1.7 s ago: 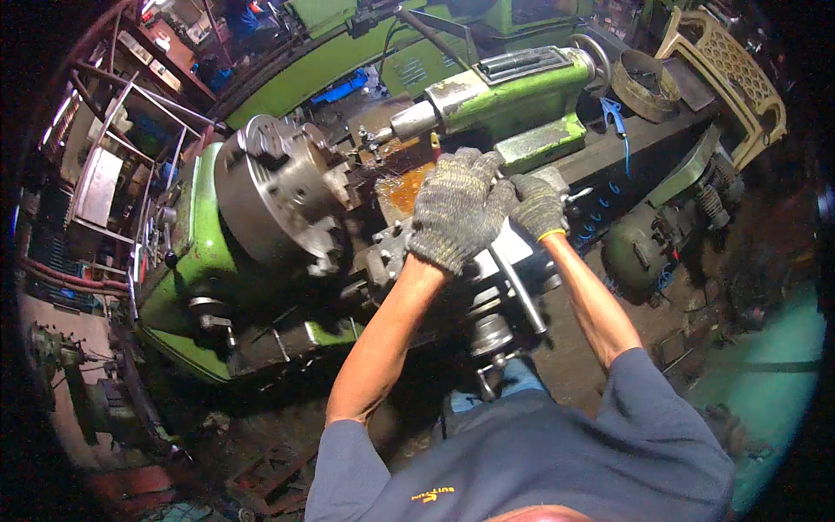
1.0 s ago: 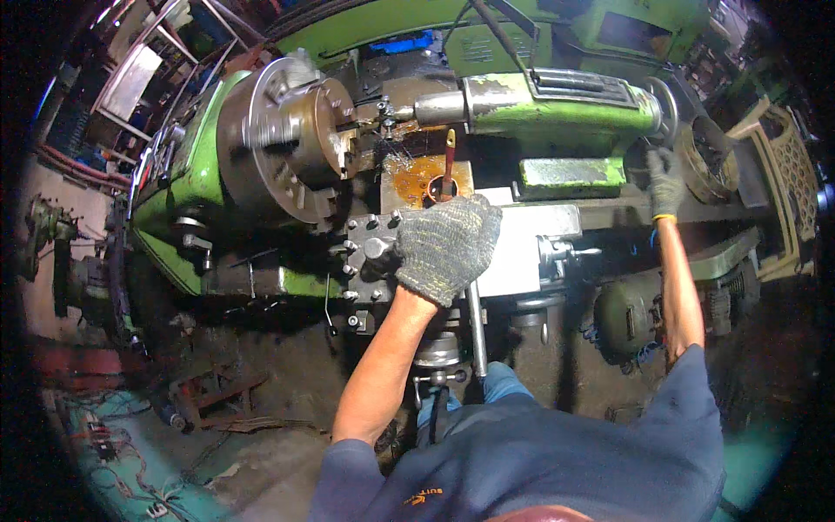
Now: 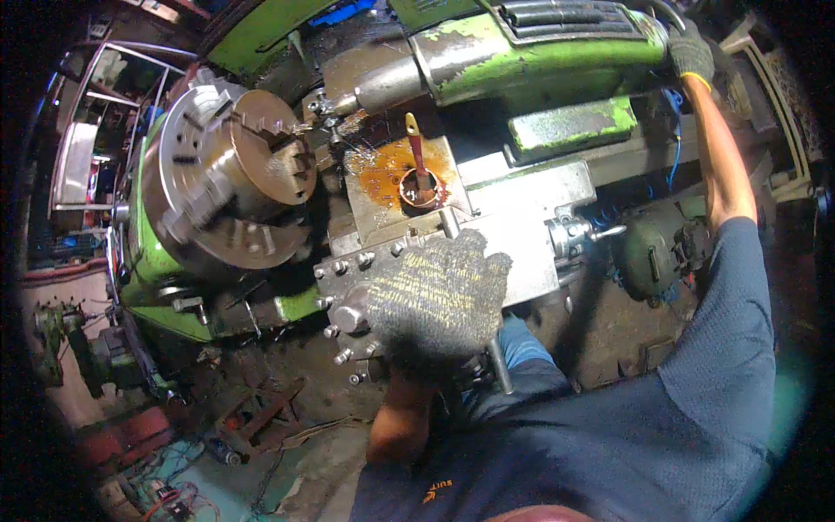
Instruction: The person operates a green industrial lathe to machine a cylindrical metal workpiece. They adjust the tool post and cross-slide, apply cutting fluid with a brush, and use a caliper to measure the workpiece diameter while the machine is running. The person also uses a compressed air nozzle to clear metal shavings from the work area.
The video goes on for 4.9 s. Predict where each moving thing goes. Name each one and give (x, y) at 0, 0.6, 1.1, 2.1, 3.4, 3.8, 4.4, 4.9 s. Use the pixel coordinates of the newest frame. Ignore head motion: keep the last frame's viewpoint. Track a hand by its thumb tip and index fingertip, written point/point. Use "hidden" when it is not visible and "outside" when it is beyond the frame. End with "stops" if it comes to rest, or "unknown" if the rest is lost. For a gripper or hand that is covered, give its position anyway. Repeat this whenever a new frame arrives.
tailstock handwheel: (668, 23) hidden hidden hidden (666, 36) (672, 32) (681, 42) (681, 42)
left hand: (489, 278)/(479, 256) (485, 296)/(469, 278) (481, 290)/(467, 276) (478, 289)/(465, 280) (452, 322)/(439, 320) (455, 312)/(443, 314) (461, 254)/(452, 261) (459, 246)/(452, 259)
right hand: (668, 22)/(679, 19) (678, 29)/(687, 22) (678, 30)/(687, 26) (683, 34)/(692, 32) (674, 28)/(688, 32) (681, 29)/(695, 28) (684, 75)/(694, 72) (655, 115)/(671, 108)

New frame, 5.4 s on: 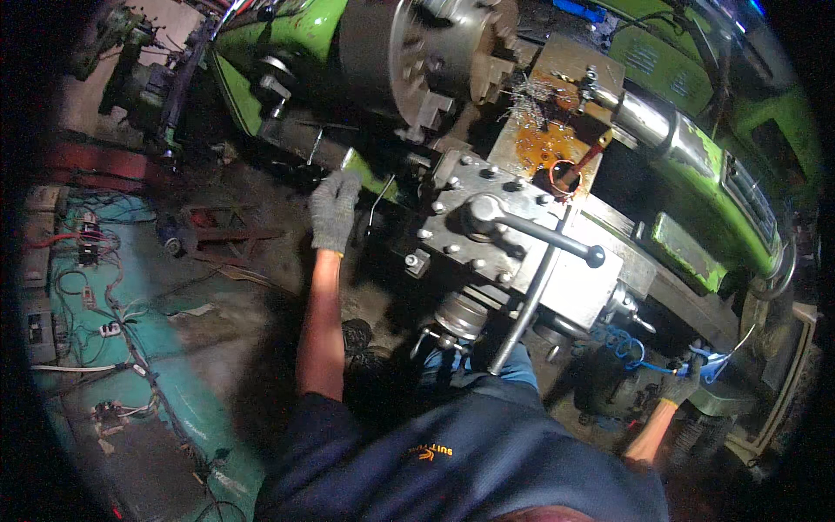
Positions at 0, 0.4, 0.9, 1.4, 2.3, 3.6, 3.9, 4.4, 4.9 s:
blue compressed-air gun: (710, 363) (706, 334) (615, 147) (623, 140) (613, 132) (552, 92) (557, 90) (743, 355) (747, 307)
left hand: (358, 184)/(362, 182) (374, 239)/(368, 241) (387, 292)/(384, 287) (405, 373)/(402, 374) (438, 394)/(436, 395) (428, 395)/(425, 394) (424, 391)/(423, 387) (423, 383)/(422, 383) (399, 330)/(398, 329)
right hand: (696, 357)/(701, 345) (693, 343)/(704, 321) (634, 198)/(648, 182) (609, 166)/(618, 154) (603, 157)/(612, 157) (541, 130)/(544, 117) (541, 119)/(551, 121) (709, 337)/(709, 336) (741, 298)/(747, 294)

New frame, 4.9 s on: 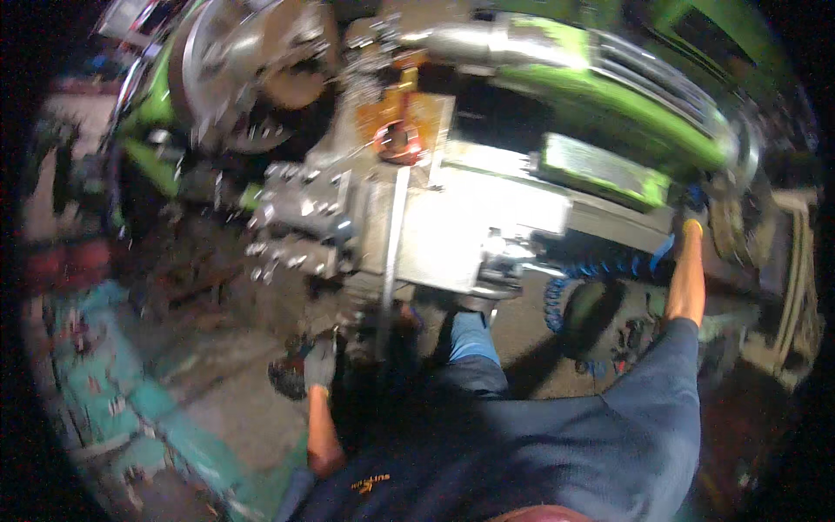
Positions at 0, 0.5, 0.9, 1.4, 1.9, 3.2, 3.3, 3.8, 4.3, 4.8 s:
blue compressed-air gun: (693, 200) (663, 202) (665, 198) (667, 193) stops
T-handle chuck key: (198, 197) (198, 197) (198, 197) (198, 197) (198, 197) (232, 196) (221, 199) (143, 130) (213, 63) (220, 38)
steel extension pipe: (391, 261) (391, 261) (391, 261) (391, 261) (391, 261) (391, 261) (391, 261) (414, 258) (416, 365) (289, 285)
left hand: (330, 345)/(331, 344) (296, 306)/(292, 301) (302, 253)/(300, 253) (281, 244)/(284, 245) (227, 212)/(225, 206) (221, 189)/(219, 181) (213, 195)/(213, 191) (134, 134)/(127, 123) (199, 78)/(215, 62) (219, 30)/(218, 19)
right hand: (685, 192)/(690, 187) (656, 229)/(680, 232) (538, 380)/(553, 362) (472, 399)/(489, 388) (533, 342)/(555, 326) (444, 329)/(485, 334) (441, 314)/(483, 316) (424, 282)/(446, 288) (418, 389)/(419, 387) (346, 345)/(377, 340)

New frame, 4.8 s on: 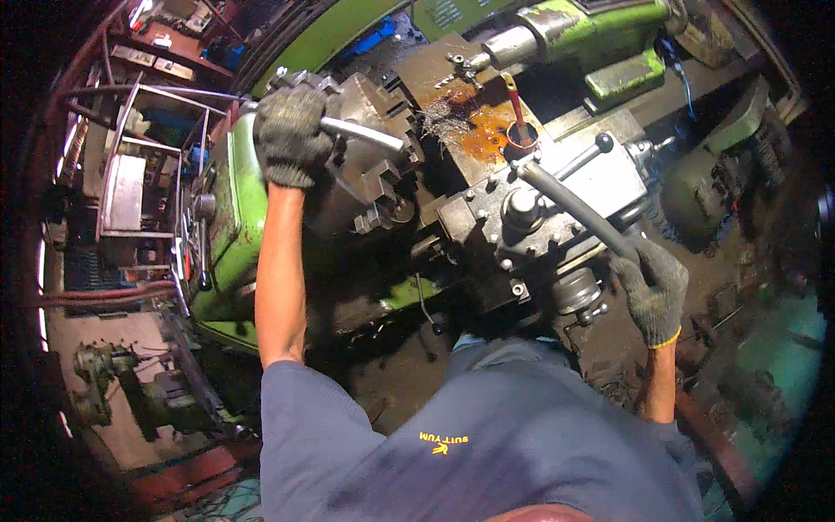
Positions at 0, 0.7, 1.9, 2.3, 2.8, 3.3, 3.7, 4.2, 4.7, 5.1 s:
T-handle chuck key: (326, 125) (312, 67) (313, 43) (301, 58) (291, 84) (289, 82) (346, 59) (306, 77) (309, 74) (315, 72)
steel extension pipe: (582, 213) (436, 101) (431, 17) (417, 3) outside (579, 57) (597, 203) (587, 203) (588, 209) (590, 216)
left hand: (331, 111)/(322, 104) (324, 63)/(323, 58) (330, 42)/(316, 40) (316, 53)/(298, 54) (304, 74)/(292, 65) (285, 98)/(275, 86) (355, 45)/(349, 34) (265, 84)/(263, 80) (327, 76)/(323, 65) (331, 74)/(327, 66)
right hand: (616, 262)/(629, 246) (506, 141)/(523, 137) (523, 16)/(532, 5) outside outside (620, 91)/(630, 91) (614, 234)/(627, 233) (605, 223)/(622, 219) (420, 87)/(424, 94) (436, 122)/(426, 103)

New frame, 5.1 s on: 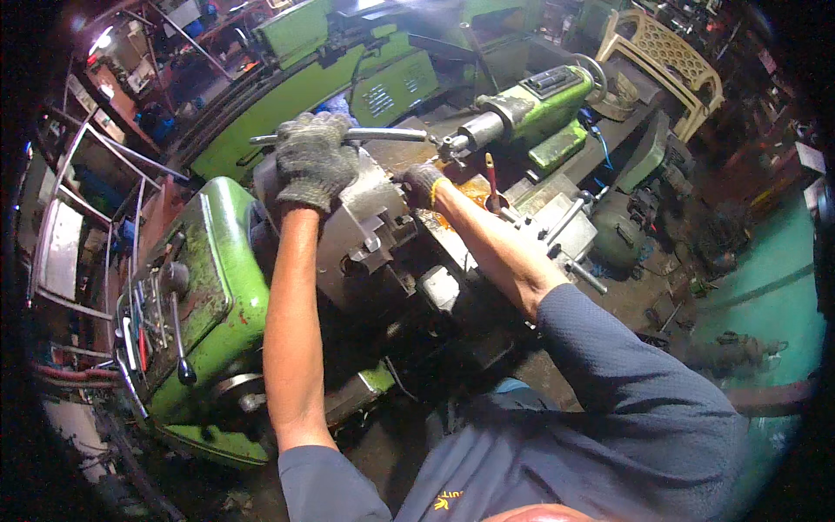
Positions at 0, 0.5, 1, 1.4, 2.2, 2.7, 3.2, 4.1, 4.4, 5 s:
T-handle chuck key: (339, 134) (344, 133) (342, 135) (342, 135) (328, 144) (329, 144) (290, 164) (291, 163) (294, 166) (288, 162)
short cylindrical metal workpiece: (398, 180) (394, 181) (385, 182) (393, 179) (412, 178) (646, 249) hidden hidden hidden hidden
short cylindrical metal workpiece: hidden hidden hidden hidden hidden hidden hidden (551, 76) (553, 76) (584, 143)
left hand: (347, 141)/(342, 132) (354, 143)/(353, 130) (352, 144)/(349, 132) (350, 144)/(351, 130) (340, 149)/(342, 134) (325, 148)/(331, 131) (280, 164)/(282, 134) (282, 165)/(280, 140) (290, 159)/(283, 141) (286, 156)/(281, 139)
right hand: (404, 203)/(392, 185) (401, 205)/(392, 188) (402, 197)/(384, 189) (400, 186)/(404, 183) (417, 168)/(413, 174) (649, 254)/(647, 245) (638, 144)/(637, 144) (552, 86)/(548, 69) (553, 85)/(553, 72) (586, 152)/(584, 136)

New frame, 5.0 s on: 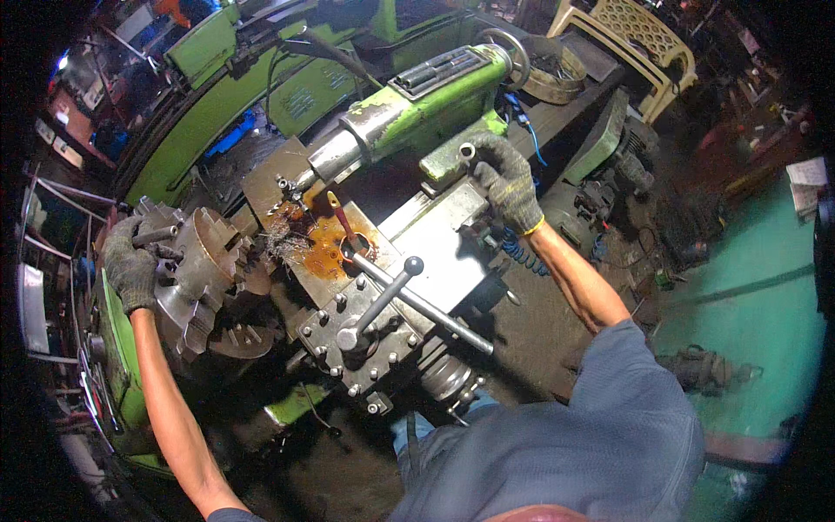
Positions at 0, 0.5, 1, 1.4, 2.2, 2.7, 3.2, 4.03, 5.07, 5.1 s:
T-handle chuck key: (146, 239) (159, 223) (160, 228) (159, 239) (162, 240) (160, 241) (157, 248) (132, 252) (152, 237) (147, 244)
short cylindrical metal workpiece: (470, 157) (458, 170) (264, 209) hidden hidden hidden (255, 230) (253, 232) hidden hidden
left hand: (143, 234)/(136, 219) (154, 235)/(154, 208) (155, 243)/(145, 216) (157, 251)/(145, 225) (158, 253)/(146, 226) (124, 255)/(115, 244) (143, 191)/(139, 166) (111, 289)/(119, 277) (225, 209)/(217, 201) (216, 211)/(210, 202)
right hand: (472, 169)/(470, 146) (456, 191)/(451, 170) (269, 220)/(263, 202) (272, 221)/(264, 210) (269, 231)/(273, 219) (269, 236)/(265, 223) (258, 239)/(257, 229) (258, 233)/(260, 230) (279, 237)/(272, 227) (278, 227)/(273, 217)

